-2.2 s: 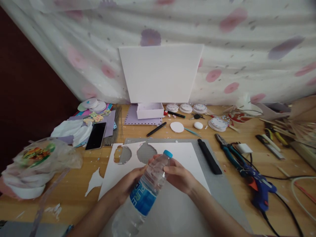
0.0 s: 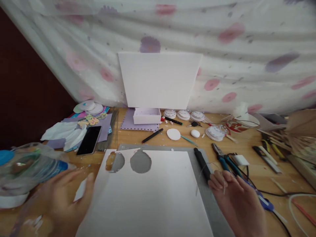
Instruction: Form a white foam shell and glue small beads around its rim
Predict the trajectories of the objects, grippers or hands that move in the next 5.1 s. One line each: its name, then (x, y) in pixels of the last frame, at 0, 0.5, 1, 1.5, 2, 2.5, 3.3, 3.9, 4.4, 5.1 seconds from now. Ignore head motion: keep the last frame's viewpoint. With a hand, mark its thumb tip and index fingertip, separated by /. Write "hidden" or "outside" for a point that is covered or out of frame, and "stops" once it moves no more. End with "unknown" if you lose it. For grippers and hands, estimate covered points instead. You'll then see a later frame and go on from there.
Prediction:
white foam disc: (173, 134) (175, 132) (149, 158) (135, 187) (134, 194) (140, 200) (150, 184) (156, 185) (158, 184) (152, 183)
thin wire loop: (205, 179) (195, 196) (177, 172) (153, 183) (155, 188) (157, 201) (158, 182) (161, 183) (160, 181) (158, 183)
right hand: (237, 176)/(232, 184) (237, 190)/(228, 196) (205, 175)/(203, 179) (175, 187)/(174, 193) (163, 195)/(162, 189) (159, 198)/(158, 196) (160, 176)/(157, 174) (166, 173)/(165, 169) (166, 169)/(164, 168) (158, 169)/(157, 170)

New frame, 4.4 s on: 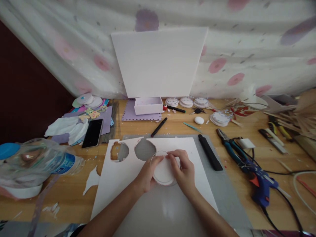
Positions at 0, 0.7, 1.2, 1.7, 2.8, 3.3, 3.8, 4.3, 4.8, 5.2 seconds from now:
white foam disc: (164, 170) (159, 170) (158, 168) hidden (149, 159) (148, 164) (151, 153) (152, 150) stops
thin wire loop: (165, 168) (163, 170) (163, 169) (160, 166) (180, 144) stops
blue hot glue gun: (262, 182) (262, 182) (262, 182) (262, 182) (262, 182) (259, 178) (249, 156) (183, 148) (179, 152) (178, 152)
right hand: (172, 156)/(169, 155) (163, 156)/(162, 158) (162, 153)/(161, 156) (159, 152)/(159, 155) (261, 195)/(277, 209) (245, 178)/(262, 195) (209, 155)/(225, 152) (177, 152)/(182, 153) (176, 155)/(180, 156) (176, 155)/(179, 157)

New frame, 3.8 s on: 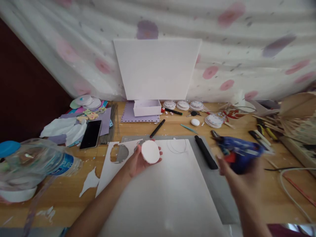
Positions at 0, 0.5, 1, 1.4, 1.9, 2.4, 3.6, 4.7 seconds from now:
blue hot glue gun: (241, 151) (175, 138) (172, 142) (171, 142) (171, 142) (171, 143) stops
left hand: (139, 144)/(153, 141) (146, 148)/(154, 139) (147, 150)/(155, 140) (148, 150)/(156, 140) (147, 150)/(155, 140) (147, 150)/(155, 140) (145, 148)/(152, 138) (141, 145)/(150, 137)
right hand: (206, 152)/(220, 149) (175, 151)/(180, 152) (175, 154)/(178, 155) (174, 154)/(178, 155) (175, 154)/(178, 156) (176, 155)/(179, 157) (176, 157)/(178, 159) (176, 157)/(178, 161)

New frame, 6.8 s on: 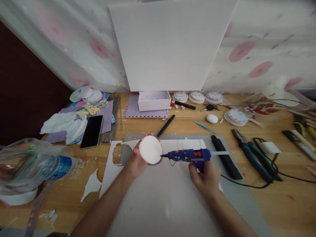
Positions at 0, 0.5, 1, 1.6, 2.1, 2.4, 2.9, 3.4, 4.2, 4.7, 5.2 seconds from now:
white foam disc: (151, 149) (150, 150) (151, 151) (162, 163) (162, 164) (162, 163) (162, 163) (162, 162) (160, 161) (156, 154) (155, 153)
blue hot glue gun: (191, 157) (192, 155) (193, 154) (195, 160) (194, 161) (194, 160) (196, 157) (195, 162) (199, 155) (295, 179) hidden
left hand: (135, 149)/(151, 134) (135, 149)/(150, 133) (136, 150)/(152, 135) (154, 171)/(166, 146) (155, 172)/(166, 146) (154, 175)/(164, 148) (154, 176)/(164, 148) (154, 174)/(164, 147) (151, 170)/(161, 147) (142, 157)/(155, 141) (141, 155)/(154, 141)
right hand: (194, 162)/(196, 163) (196, 161)/(197, 161) (196, 160)/(198, 160) (190, 162)/(196, 165) (190, 164)/(193, 162) (191, 163)/(194, 163) (194, 161)/(197, 158) (191, 164)/(193, 162) (189, 161)/(200, 158) (276, 183)/(287, 194) unknown

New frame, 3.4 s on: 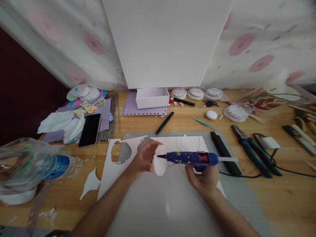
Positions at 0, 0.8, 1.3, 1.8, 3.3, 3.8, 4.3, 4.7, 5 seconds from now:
white foam disc: (160, 160) (159, 159) (154, 152) (154, 150) (154, 158) stops
blue hot glue gun: (194, 159) (197, 152) (294, 173) hidden (305, 197) stops
left hand: (151, 172)/(162, 145) (148, 168)/(159, 144) (139, 155)/(153, 139) (139, 153)/(152, 139) (105, 123)/(95, 116) (101, 122)/(82, 121) (103, 122)/(80, 120) (113, 124)/(107, 120) (153, 154)/(148, 148)
right hand: (190, 161)/(192, 159) (187, 158)/(199, 155) (274, 178)/(285, 189) unknown

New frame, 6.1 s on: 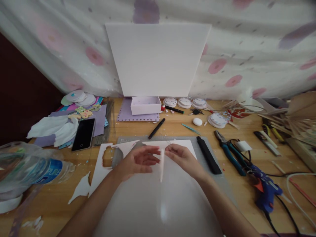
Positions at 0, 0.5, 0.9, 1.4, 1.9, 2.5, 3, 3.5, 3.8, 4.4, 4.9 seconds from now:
white foam disc: (162, 165) (161, 164) (160, 166) (161, 154) (158, 153) (150, 159) (143, 156) (138, 157) (139, 162) (142, 167) (140, 150)
thin wire loop: hidden hidden hidden hidden hidden hidden (174, 153) (160, 155) (158, 156) (170, 155) (175, 146)
left hand: (151, 172)/(157, 148) (146, 160)/(149, 146) (140, 160)/(141, 147) (148, 165)/(152, 147) (148, 161)/(152, 145) (143, 172)/(154, 143) (130, 154)/(147, 142) (123, 151)/(146, 145) (123, 154)/(147, 152) (130, 158)/(150, 154) (132, 147)/(143, 138)
right hand: (166, 151)/(167, 155) (166, 156)/(165, 151) (161, 164)/(162, 156) (165, 153)/(167, 152) (160, 151)/(167, 150) (160, 152)/(162, 152) (179, 154)/(177, 154) (165, 164)/(162, 170) (165, 173)/(156, 174) (171, 174)/(167, 176) (173, 158)/(170, 157)

